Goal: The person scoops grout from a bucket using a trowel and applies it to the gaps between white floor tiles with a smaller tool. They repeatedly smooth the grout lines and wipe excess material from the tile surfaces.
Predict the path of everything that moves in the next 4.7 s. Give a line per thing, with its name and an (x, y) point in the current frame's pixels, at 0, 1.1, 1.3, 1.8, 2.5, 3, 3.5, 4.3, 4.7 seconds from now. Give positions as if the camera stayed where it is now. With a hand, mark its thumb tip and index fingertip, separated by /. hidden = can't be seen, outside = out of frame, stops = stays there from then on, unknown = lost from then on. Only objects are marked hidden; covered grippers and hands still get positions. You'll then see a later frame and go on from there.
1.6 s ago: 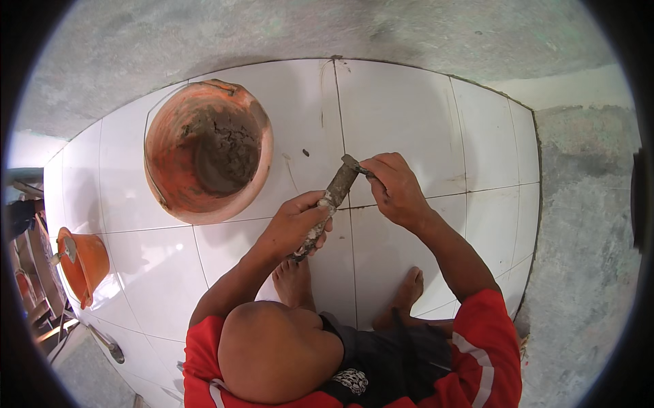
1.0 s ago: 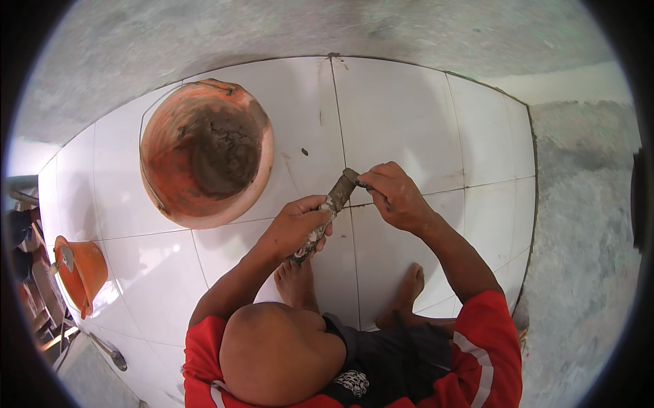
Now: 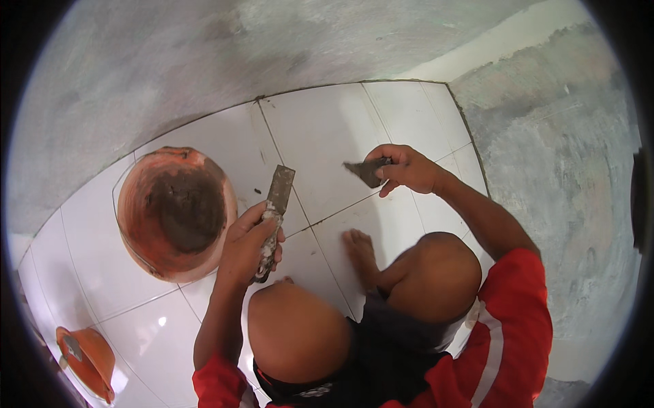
narrow grout-caked putty knife: (273, 217) (207, 239) (204, 240) (199, 223) (171, 221) (191, 240) (199, 233) (230, 160) (234, 170)
small triangular grout spreader: (368, 170) (334, 95) (365, 88) (367, 86) (338, 96) (304, 119) (290, 129) (262, 138) (314, 119)
left hand: (273, 222)/(278, 206) (205, 238)/(199, 229) (202, 239)/(196, 230) (196, 222)/(194, 214) (171, 220)/(174, 219) (192, 217)/(198, 223) (200, 214)/(199, 214) (247, 182)/(232, 144) (232, 203)/(231, 168)
right hand: (379, 174)/(367, 166) (333, 97)/(335, 95) (361, 88)/(365, 91) (364, 85)/(368, 88) (336, 98)/(340, 100) (310, 122)/(305, 121) (298, 131)/(292, 131) (277, 135)/(266, 141) (331, 118)/(318, 119)

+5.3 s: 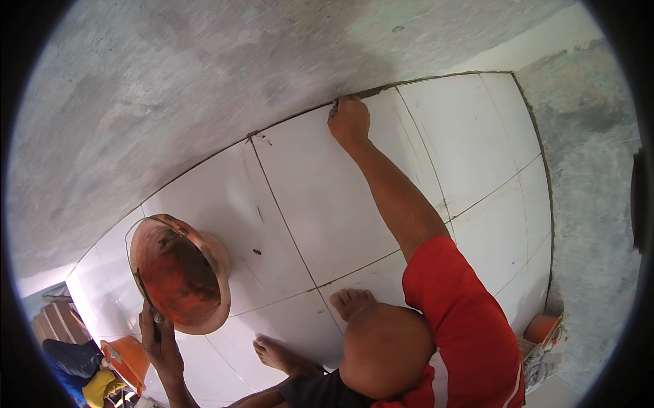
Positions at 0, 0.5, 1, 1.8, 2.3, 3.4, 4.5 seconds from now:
narrow grout-caked putty knife: (153, 310) (148, 299) (154, 304) (181, 287) (195, 300) (191, 310) (169, 316)
small triangular grout spreader: (335, 107) (351, 100) (382, 93) (275, 139) (192, 254) (237, 279) (392, 96)
left hand: (165, 321)/(152, 297) (165, 317)/(153, 295) (167, 316)/(154, 296) (188, 301)/(179, 276) (191, 301)/(200, 281) (187, 311)/(195, 289) (170, 321)/(165, 299)
right hand: (339, 105)/(344, 107) (348, 101)/(352, 99) (375, 94)/(380, 100) (277, 144)/(285, 146) (213, 264)/(188, 246) (255, 283)/(237, 278) (386, 98)/(393, 104)

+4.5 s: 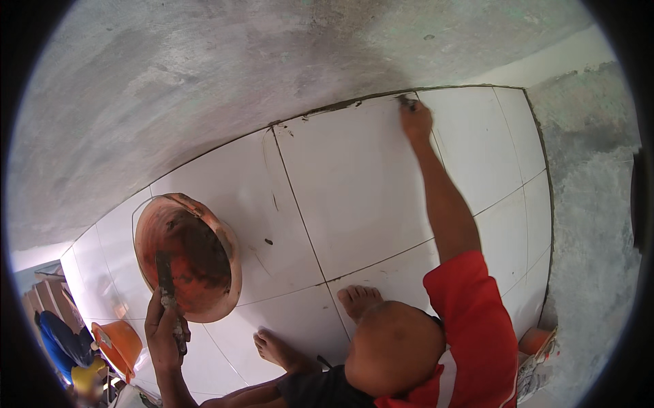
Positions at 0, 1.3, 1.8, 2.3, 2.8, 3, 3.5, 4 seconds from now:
narrow grout-caked putty knife: (170, 302) (166, 304) (184, 282) (194, 295) (199, 302) (200, 300) (202, 279) (208, 281)
small triangular grout spreader: (407, 103) (411, 98) (245, 160) (203, 263) (226, 242) (233, 282) (243, 231) (244, 237)
left hand: (171, 308)/(167, 285) (168, 309)/(164, 286) (185, 290)/(188, 270) (189, 295)/(201, 271) (194, 310)/(203, 284) (197, 311)/(204, 280) (215, 304)/(187, 270) (218, 306)/(194, 271)
right hand: (401, 105)/(407, 111) (403, 100)/(408, 104) (245, 170)/(244, 162) (229, 269)/(200, 255) (239, 252)/(218, 237) (250, 284)/(227, 278) (260, 242)/(244, 223) (258, 246)/(242, 233)

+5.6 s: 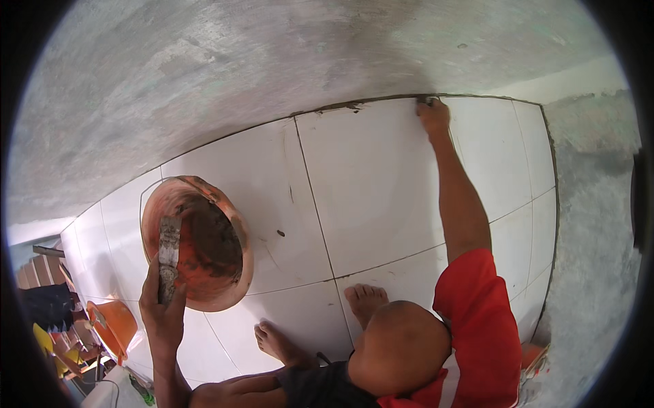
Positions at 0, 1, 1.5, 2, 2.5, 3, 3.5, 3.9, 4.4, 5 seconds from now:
narrow grout-caked putty knife: (168, 263) (170, 259) (167, 264) (175, 256) (199, 270) (196, 293) (192, 290) (202, 292) (207, 294) (182, 288)
small triangular grout spreader: (424, 102) (260, 127) (438, 96) (272, 124) (229, 184) (214, 251) (234, 235) (245, 222) (254, 259) (334, 116)
left hand: (180, 290)/(158, 254) (182, 286)/(160, 253) (179, 289)/(159, 256) (185, 285)/(170, 251) (194, 278)/(197, 253) (188, 294)/(202, 266) (182, 297)/(196, 266) (194, 305)/(205, 273) (200, 304)/(212, 276) (174, 297)/(182, 272)
right hand: (419, 101)/(423, 109) (261, 133)/(266, 130) (434, 99)/(437, 105) (269, 130)/(275, 125) (241, 200)/(228, 177) (242, 256)/(212, 245) (249, 257)/(233, 234) (268, 232)/(248, 221) (273, 263)/(249, 257) (335, 120)/(336, 118)

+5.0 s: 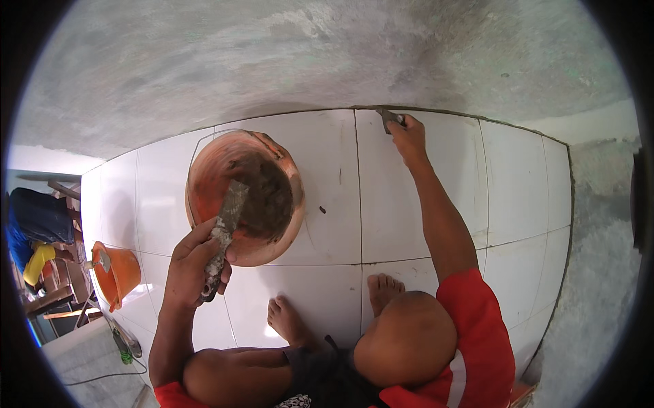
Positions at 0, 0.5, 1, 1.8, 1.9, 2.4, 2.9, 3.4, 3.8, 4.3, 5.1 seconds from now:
narrow grout-caked putty knife: (223, 236) (217, 231) (224, 225) (226, 221) (236, 212) (199, 243) (191, 256) (195, 261) (222, 237) (212, 241) (231, 231)
small triangular grout spreader: (390, 119) (367, 118) (340, 123) (398, 117) (393, 114) (452, 119) (412, 118) (358, 118) (372, 222) (509, 252) (406, 245)
left hand: (214, 241)/(227, 221) (209, 237)/(222, 218) (217, 228)/(228, 210) (222, 222)/(231, 205) (229, 216)/(238, 199) (193, 244)/(200, 227) (185, 259)/(193, 244) (190, 266)/(195, 245) (213, 244)/(220, 226) (210, 243)/(218, 221) (225, 235)/(234, 214)
right hand: (391, 123)/(392, 122) (362, 119)/(369, 121) (337, 130)/(341, 128) (398, 118)/(402, 117) (392, 117)/(397, 116) (449, 119)/(452, 121) (408, 118)/(413, 119) (362, 122)/(356, 113) (381, 235)/(375, 227) (501, 256)/(508, 250) (404, 262)/(405, 250)

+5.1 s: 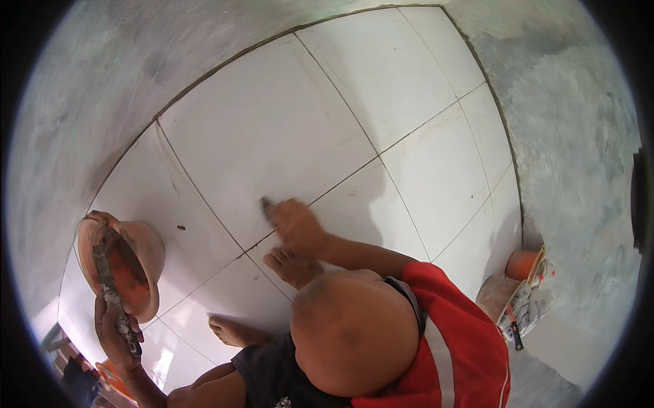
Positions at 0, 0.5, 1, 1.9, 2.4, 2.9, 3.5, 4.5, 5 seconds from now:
narrow grout-caked putty knife: (113, 300) (119, 327) (155, 376) (138, 349) (99, 304) (101, 313) (99, 270) (125, 369) (125, 338)
small triangular grout spreader: (269, 210) (250, 212) (133, 172) (107, 178) (104, 142) (62, 221) (96, 244) (92, 256) (89, 304)
faded orange grout bucket: (121, 267) (121, 267) (121, 267) (121, 267) (121, 267) (121, 267) (121, 259) (109, 320) (109, 320)
left hand: (109, 306)/(110, 286) (118, 334)/(115, 314) (157, 379)/(152, 364) (143, 354)/(138, 340) (100, 292)/(104, 299) (98, 307)/(104, 307) (106, 272)/(97, 262) (121, 365)/(122, 363) (119, 329)/(123, 325)
right hand: (277, 227)/(271, 215) (254, 223)/(250, 210) (137, 177)/(136, 167) (111, 184)/(107, 170) (107, 156)/(109, 130) (63, 236)/(63, 207) (100, 259)/(99, 237) (94, 266)/(94, 248) (94, 311)/(88, 299)

